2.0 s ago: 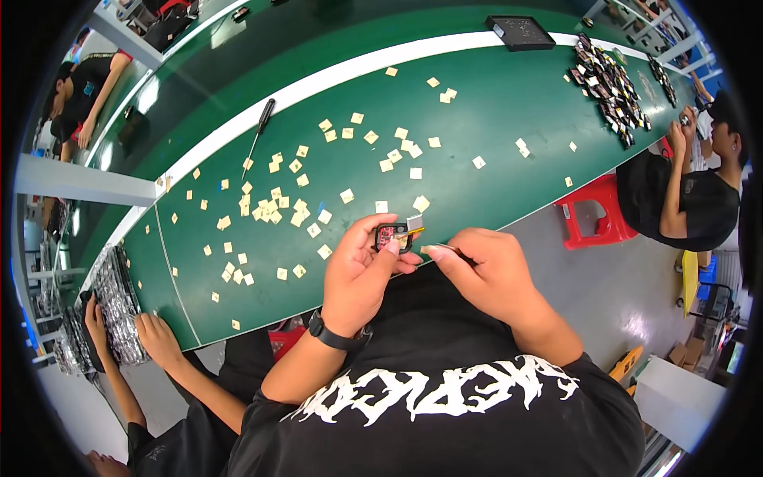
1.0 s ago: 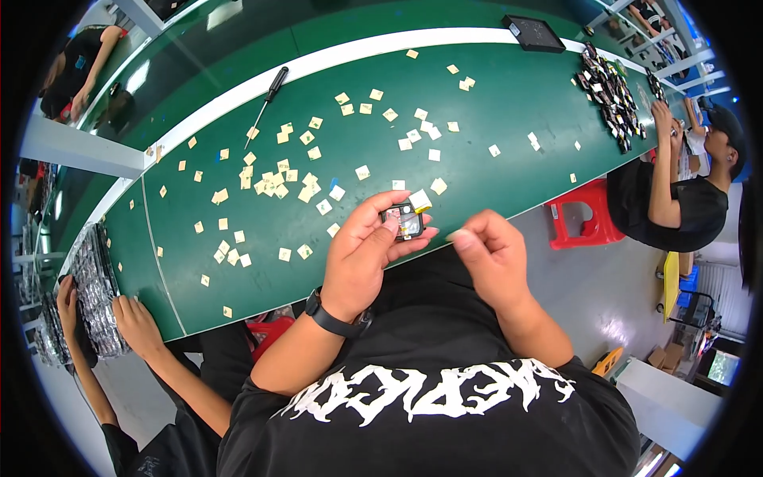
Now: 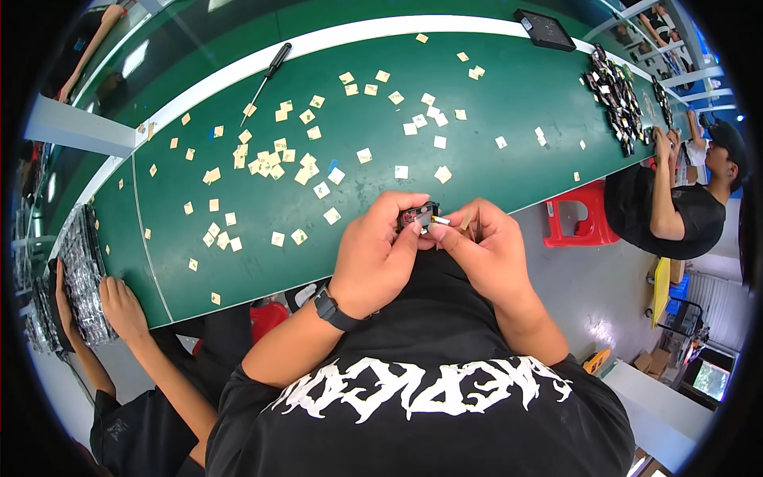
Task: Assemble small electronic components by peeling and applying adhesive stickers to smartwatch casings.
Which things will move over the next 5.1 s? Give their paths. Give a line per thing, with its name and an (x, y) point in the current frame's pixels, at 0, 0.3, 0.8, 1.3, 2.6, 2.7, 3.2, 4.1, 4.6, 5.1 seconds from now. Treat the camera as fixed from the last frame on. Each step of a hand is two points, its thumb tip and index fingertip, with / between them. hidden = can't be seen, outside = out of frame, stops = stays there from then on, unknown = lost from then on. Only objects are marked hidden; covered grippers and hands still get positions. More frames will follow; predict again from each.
black smartwatch casing: (417, 221) (416, 220) (415, 220) (417, 211) (418, 216) (415, 216) (411, 215) (414, 208) (411, 206) (412, 214)
metal tweezers: (466, 223) (465, 223) (474, 232) (471, 213) (486, 223) (483, 223) (478, 230) (466, 231) (474, 210) (463, 191)
right hand: (437, 229)/(444, 228) (434, 231)/(439, 230) (441, 231)/(440, 226) (436, 221)/(432, 212) (440, 226)/(439, 222) (441, 228)/(441, 226) (436, 238)/(445, 237) (432, 222)/(434, 211) (427, 211)/(426, 208) (426, 208)/(432, 193)

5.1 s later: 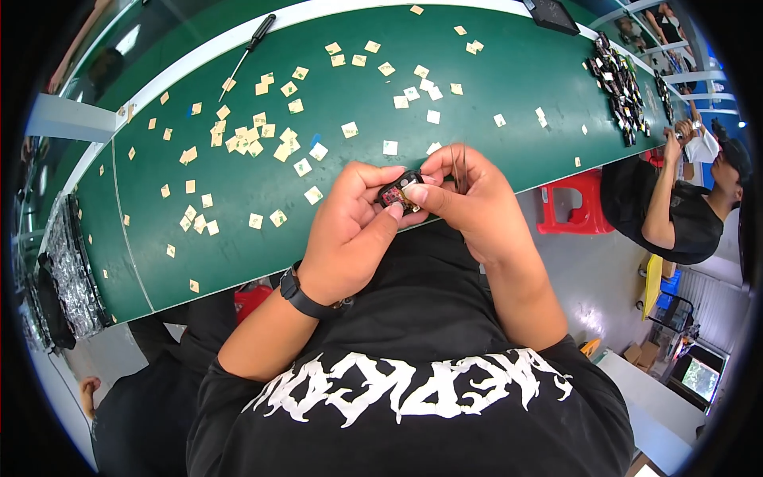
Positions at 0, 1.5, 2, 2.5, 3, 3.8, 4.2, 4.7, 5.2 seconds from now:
black smartwatch casing: (402, 194) (253, 214) (125, 234) (122, 239) (125, 238) (125, 238) (125, 238) (125, 238) hidden
black smartwatch casing: hidden hidden hidden (626, 138) (629, 137) (487, 143) (368, 215) (345, 190) (354, 194)
black smartwatch casing: hidden hidden hidden hidden (619, 132) (463, 143) (469, 132) stops
metal tweezers: (459, 171) hidden hidden hidden hidden (502, 145) (424, 203) (387, 201) (387, 201)
left hand: (396, 207)/(400, 172) (245, 223)/(238, 199) (122, 233)/(122, 237) (126, 228)/(118, 239) (188, 232)/(181, 217) (339, 245)/(333, 204) (366, 224)/(369, 198) (350, 206)/(347, 163) (345, 206)/(360, 173)
right hand: (418, 188)/(425, 172) (580, 141)/(584, 136) (617, 140)/(630, 136) (616, 138)/(626, 132) (614, 138)/(624, 132) (469, 186)/(478, 139) (399, 229)/(383, 216) (389, 214)/(399, 208) (387, 206)/(395, 202)

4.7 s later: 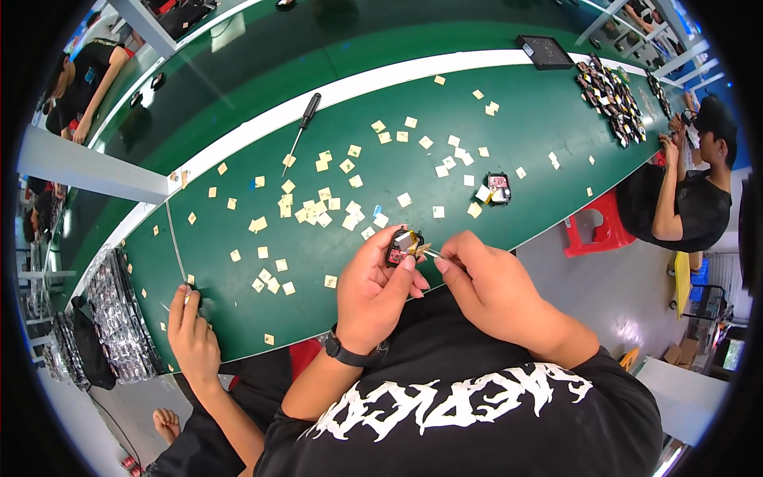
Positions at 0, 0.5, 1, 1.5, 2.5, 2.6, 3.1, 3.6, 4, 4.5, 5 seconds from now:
black smartwatch casing: (404, 248) (412, 252) (409, 254) (415, 259) (419, 258) stops
metal tweezers: (441, 255) (440, 254) (439, 242) (444, 249) (476, 249) (473, 253) (468, 249) (473, 252) (473, 244) (466, 256) (478, 241)
left hand: (410, 261)/(403, 225) (406, 262)/(414, 233) (409, 261)/(417, 240) (418, 265)/(417, 245) (415, 261)/(418, 247) (415, 260)/(419, 247) (419, 265)/(421, 237) (416, 263)/(422, 234) (418, 265)/(422, 236) (417, 264)/(422, 233) (427, 265)/(420, 234)
right hand: (444, 265)/(451, 259) (440, 259)/(446, 255) (435, 256)/(434, 240) (438, 263)/(440, 257) (443, 265)/(449, 266) (444, 265)/(445, 262) (440, 252)/(435, 245) (443, 250)/(440, 242) (438, 251)/(433, 249) (437, 251)/(431, 243) (440, 248)/(437, 243)

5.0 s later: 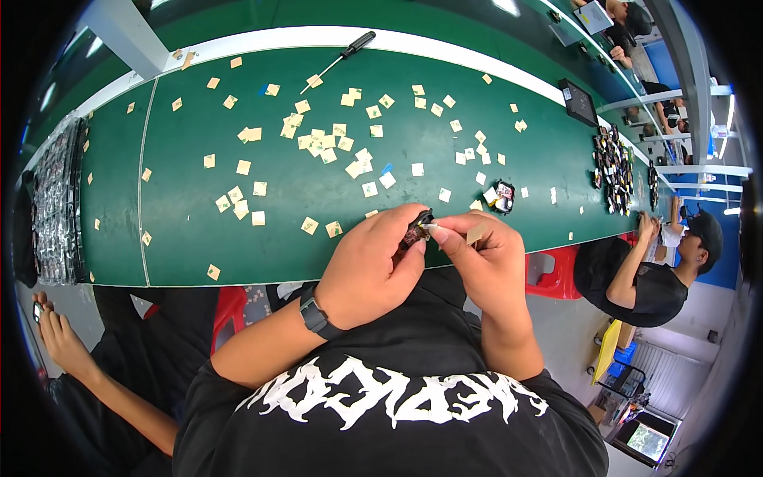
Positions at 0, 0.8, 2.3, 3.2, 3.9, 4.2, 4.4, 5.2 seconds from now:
black smartwatch casing: (416, 231) (414, 233) (418, 238) (413, 235) (403, 229) (397, 218) (391, 214) (405, 222)
metal tweezers: (478, 238) (474, 243) (479, 251) (475, 244) (432, 277) (481, 270) (534, 227) (521, 212)
right hand: (438, 232)/(435, 226) (434, 235)/(431, 229) (439, 239)/(442, 229) (428, 240)/(430, 237) (411, 257)/(422, 225) (451, 257)/(458, 217) (510, 219)/(529, 189) (493, 207)/(513, 183)

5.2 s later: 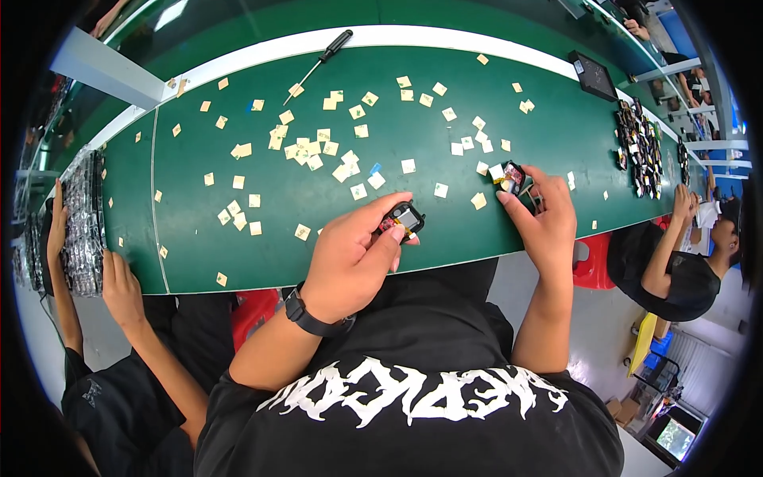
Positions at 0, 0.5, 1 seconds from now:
black smartwatch casing: (402, 222) (409, 234) (261, 190)
left hand: (396, 233)/(408, 199) (392, 252)/(416, 204) (253, 202)/(260, 169)

